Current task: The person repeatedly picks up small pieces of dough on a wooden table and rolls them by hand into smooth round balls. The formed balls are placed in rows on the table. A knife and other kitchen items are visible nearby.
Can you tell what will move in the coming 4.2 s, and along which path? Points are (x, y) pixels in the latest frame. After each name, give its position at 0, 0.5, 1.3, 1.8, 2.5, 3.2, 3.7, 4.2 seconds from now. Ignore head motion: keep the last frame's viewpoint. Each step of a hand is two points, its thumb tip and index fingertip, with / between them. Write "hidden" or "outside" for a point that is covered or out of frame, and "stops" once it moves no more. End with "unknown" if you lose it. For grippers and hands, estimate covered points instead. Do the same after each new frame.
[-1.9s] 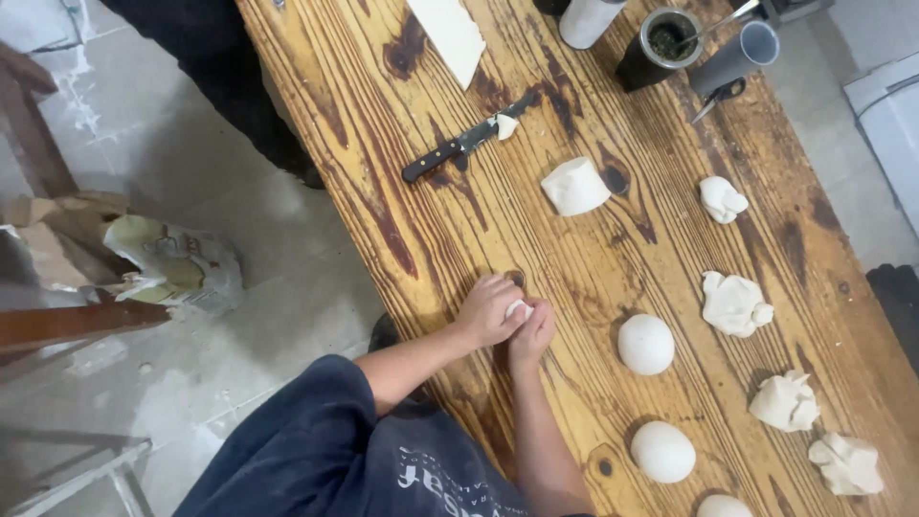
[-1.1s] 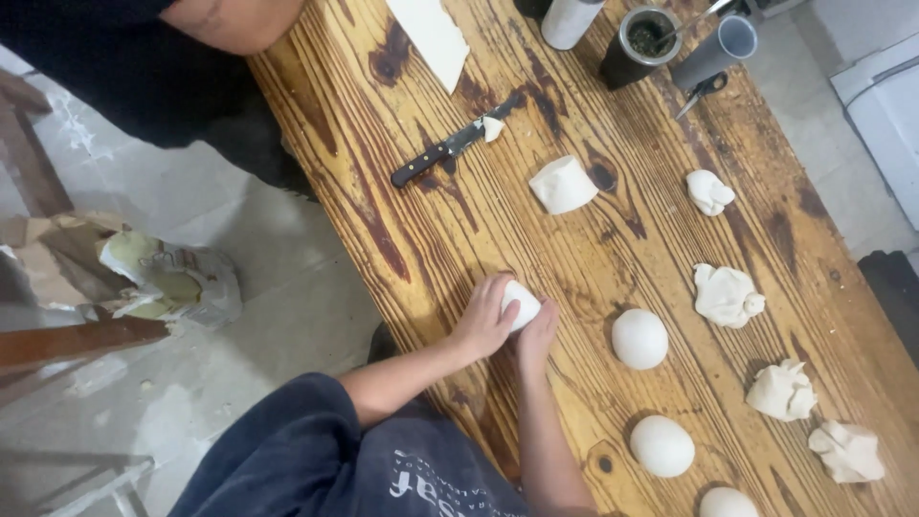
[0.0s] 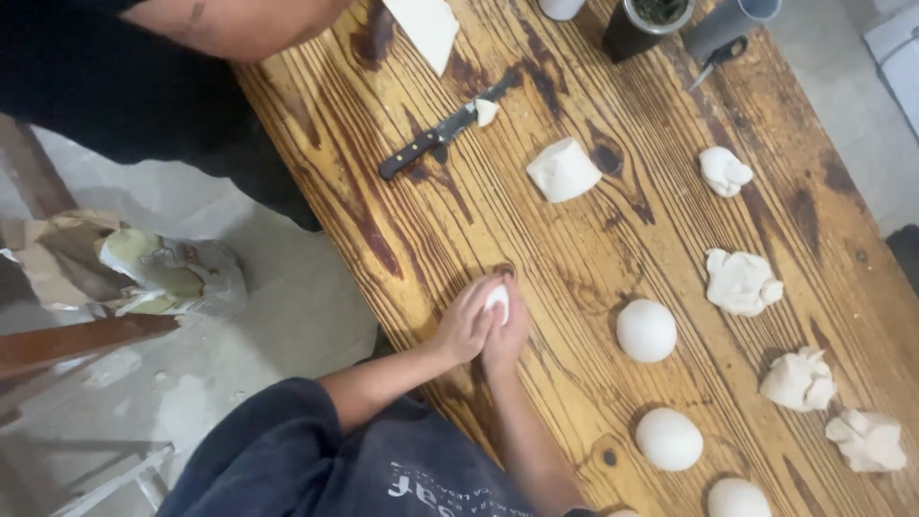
smooth white dough ball: (495, 302) (514, 337) (539, 332) (521, 311) (534, 333) (758, 433) (731, 398) (731, 398)
left hand: (507, 311)/(515, 282) (515, 330)/(527, 301) (536, 313)/(554, 301) (511, 313)/(524, 294) (513, 287)/(534, 273) (486, 361)/(498, 356) (456, 341)/(461, 339) (448, 338)/(448, 337)
right hand: (507, 301)/(511, 276) (509, 331)/(524, 306) (526, 333)/(547, 308) (517, 315)/(538, 296) (586, 350)/(595, 328) (787, 452)/(796, 432) (623, 291)/(657, 273) unknown

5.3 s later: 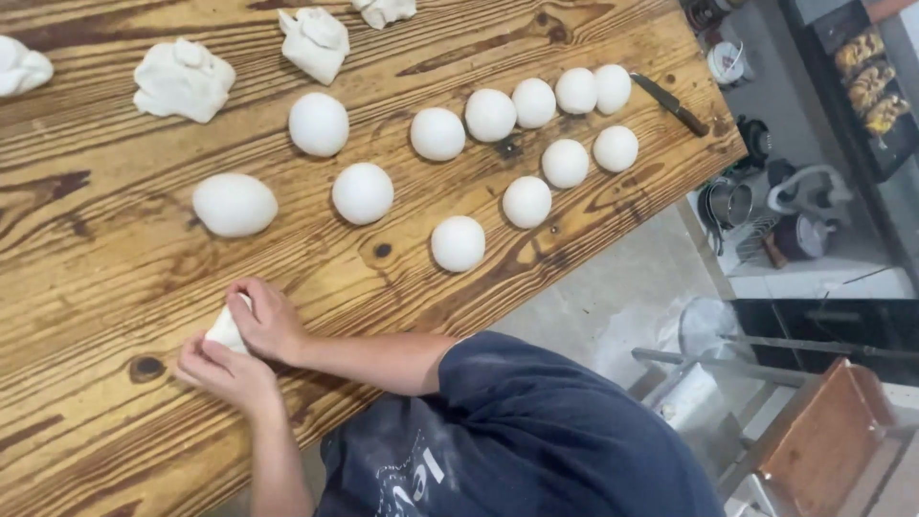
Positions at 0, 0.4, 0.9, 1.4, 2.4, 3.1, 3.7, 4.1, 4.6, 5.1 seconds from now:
smooth cut piece of dough: (230, 327) (255, 348) (214, 353) (221, 365) (253, 352) (263, 364) (251, 357) (229, 376) (229, 366) (220, 351)
left hand: (198, 343)/(205, 340) (224, 357)/(249, 363) (179, 378)/(195, 344) (192, 366)/(207, 366) (245, 352)/(262, 337) (250, 343)/(270, 351) (267, 344)/(278, 360) (229, 372)/(249, 367) (229, 363)/(242, 352) (208, 346)/(197, 332)
right hand: (231, 299)/(230, 291) (242, 327)/(235, 326) (243, 333)/(226, 321) (227, 326)/(240, 333) (280, 307)/(269, 322) (274, 316)/(291, 325) (279, 328)/(276, 346) (254, 345)/(259, 358) (250, 335)/(253, 342) (254, 315)/(242, 308)

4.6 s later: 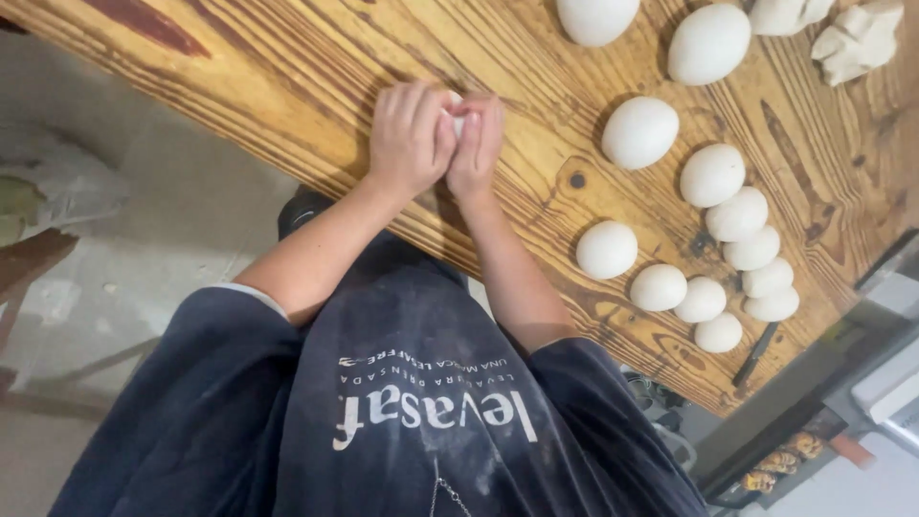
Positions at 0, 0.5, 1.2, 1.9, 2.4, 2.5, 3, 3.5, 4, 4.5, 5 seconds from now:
smooth cut piece of dough: (451, 115) (458, 90) (461, 112) (430, 93) (432, 92) (417, 76) (443, 84) (438, 100) (432, 72) (451, 91) (441, 115)
left hand: (451, 111)/(447, 107) (451, 68)/(454, 42) (457, 121)/(458, 90) (422, 94)/(420, 75) (416, 68)/(395, 34) (415, 62)/(412, 45) (428, 58)/(422, 13) (439, 67)/(428, 76) (423, 54)/(426, 64) (447, 55)/(441, 54) (437, 92)/(426, 111)
right hand: (478, 112)/(456, 111) (490, 97)/(486, 75) (483, 120)/(475, 88) (462, 77)/(444, 66) (468, 54)/(440, 52) (469, 66)/(441, 53) (466, 57)/(447, 65) (463, 71)/(439, 84) (460, 48)/(442, 56) (473, 55)/(465, 71) (470, 90)/(445, 98)

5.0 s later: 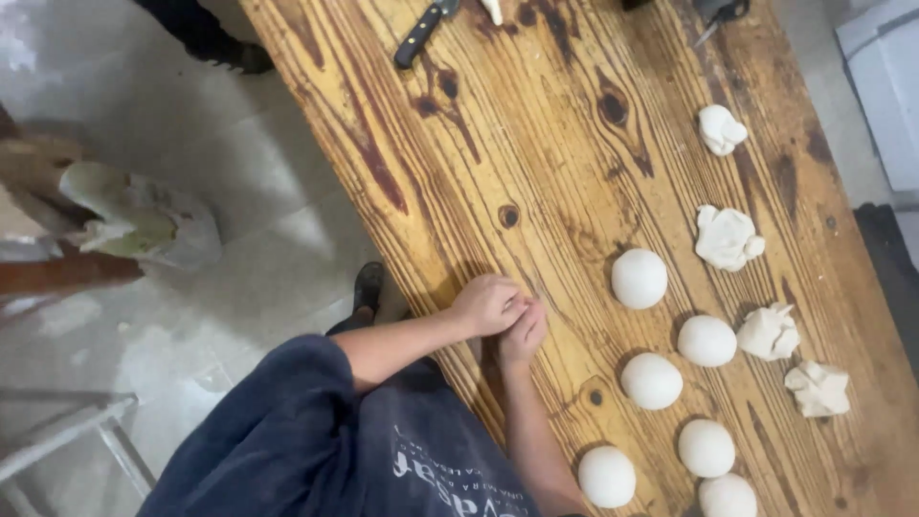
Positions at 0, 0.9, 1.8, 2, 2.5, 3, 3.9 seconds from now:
smooth cut piece of dough: (514, 307) (525, 300) (500, 289) (474, 258) (493, 286) (505, 278) (751, 384)
left hand: (521, 292)/(508, 300) (532, 281)/(539, 269) (518, 266)/(524, 238) (479, 241)/(491, 214) (498, 251)/(507, 220) (523, 247)/(538, 228) (471, 226)/(488, 208)
right hand: (539, 301)/(518, 299) (536, 283)/(537, 274) (509, 267)/(519, 239) (482, 239)/(495, 212) (493, 255)/(513, 228) (512, 246)/(537, 225) (552, 270)/(574, 257)

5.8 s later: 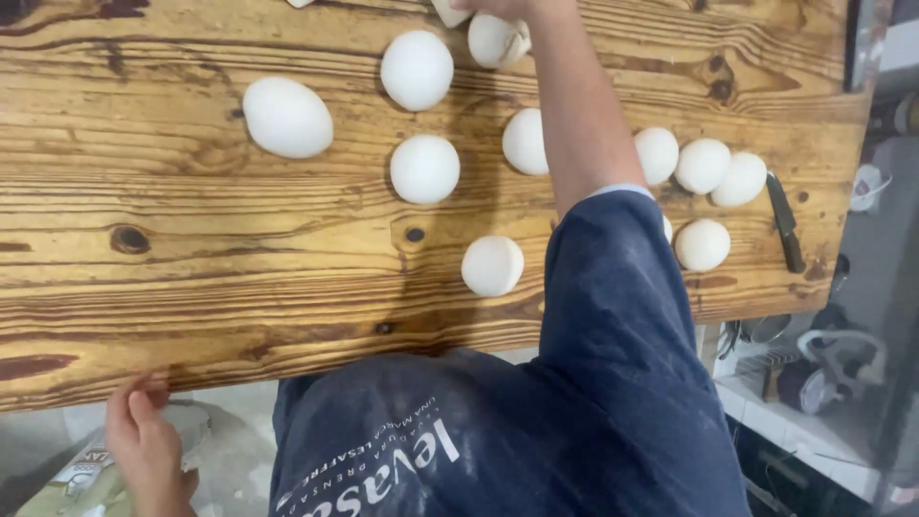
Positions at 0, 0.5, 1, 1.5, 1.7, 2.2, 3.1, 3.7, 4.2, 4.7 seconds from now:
lumpy folded piece of dough: hidden hidden outside (276, 268) (223, 313) (63, 370) (89, 332) (84, 372) (112, 354) (87, 337)
left hand: (135, 401)/(151, 377) (164, 395)/(181, 391) (200, 303)/(214, 293) (249, 235)/(269, 217) (198, 273)/(223, 274) (73, 354)/(82, 317) (88, 287)/(138, 301) (139, 324)/(169, 334) (163, 308)/(179, 320) (152, 305)/(167, 311)

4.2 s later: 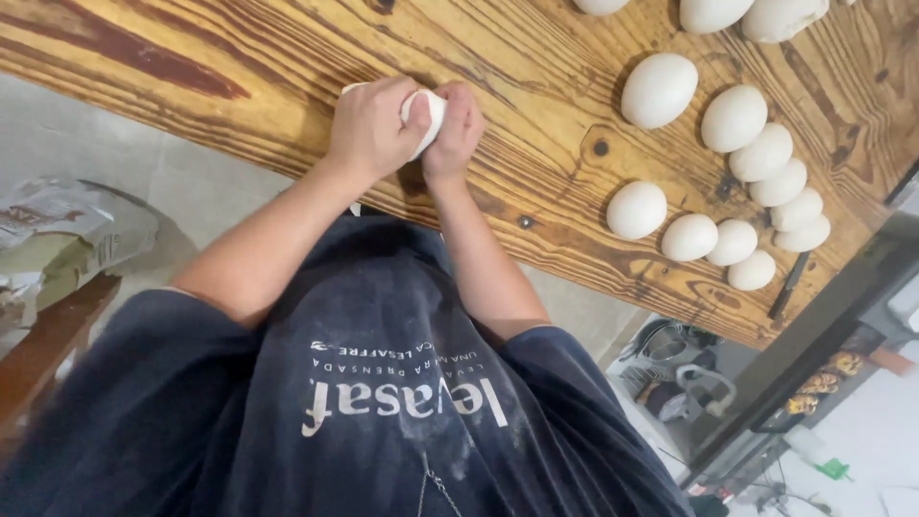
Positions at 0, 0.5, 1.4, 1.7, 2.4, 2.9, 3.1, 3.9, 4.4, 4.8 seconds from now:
lumpy folded piece of dough: (418, 121) (422, 86) (433, 101) (421, 50) (419, 107) (425, 84) (415, 53) (409, 89) (375, 68) (382, 65)
left hand: (428, 95)/(405, 117) (437, 87)/(422, 100) (434, 67)/(428, 86) (424, 32)/(424, 22) (420, 80)/(400, 101) (428, 37)/(420, 72) (427, 36)/(407, 47) (400, 38)/(396, 68) (372, 26)/(372, 41) (396, 62)/(382, 55)
right hand: (457, 91)/(436, 108) (466, 75)/(438, 93) (463, 78)/(436, 85) (457, 53)/(442, 42) (456, 62)/(429, 85) (467, 37)/(444, 59) (452, 42)/(434, 52) (435, 33)/(432, 42) (409, 10)/(386, 35) (415, 31)/(390, 42)

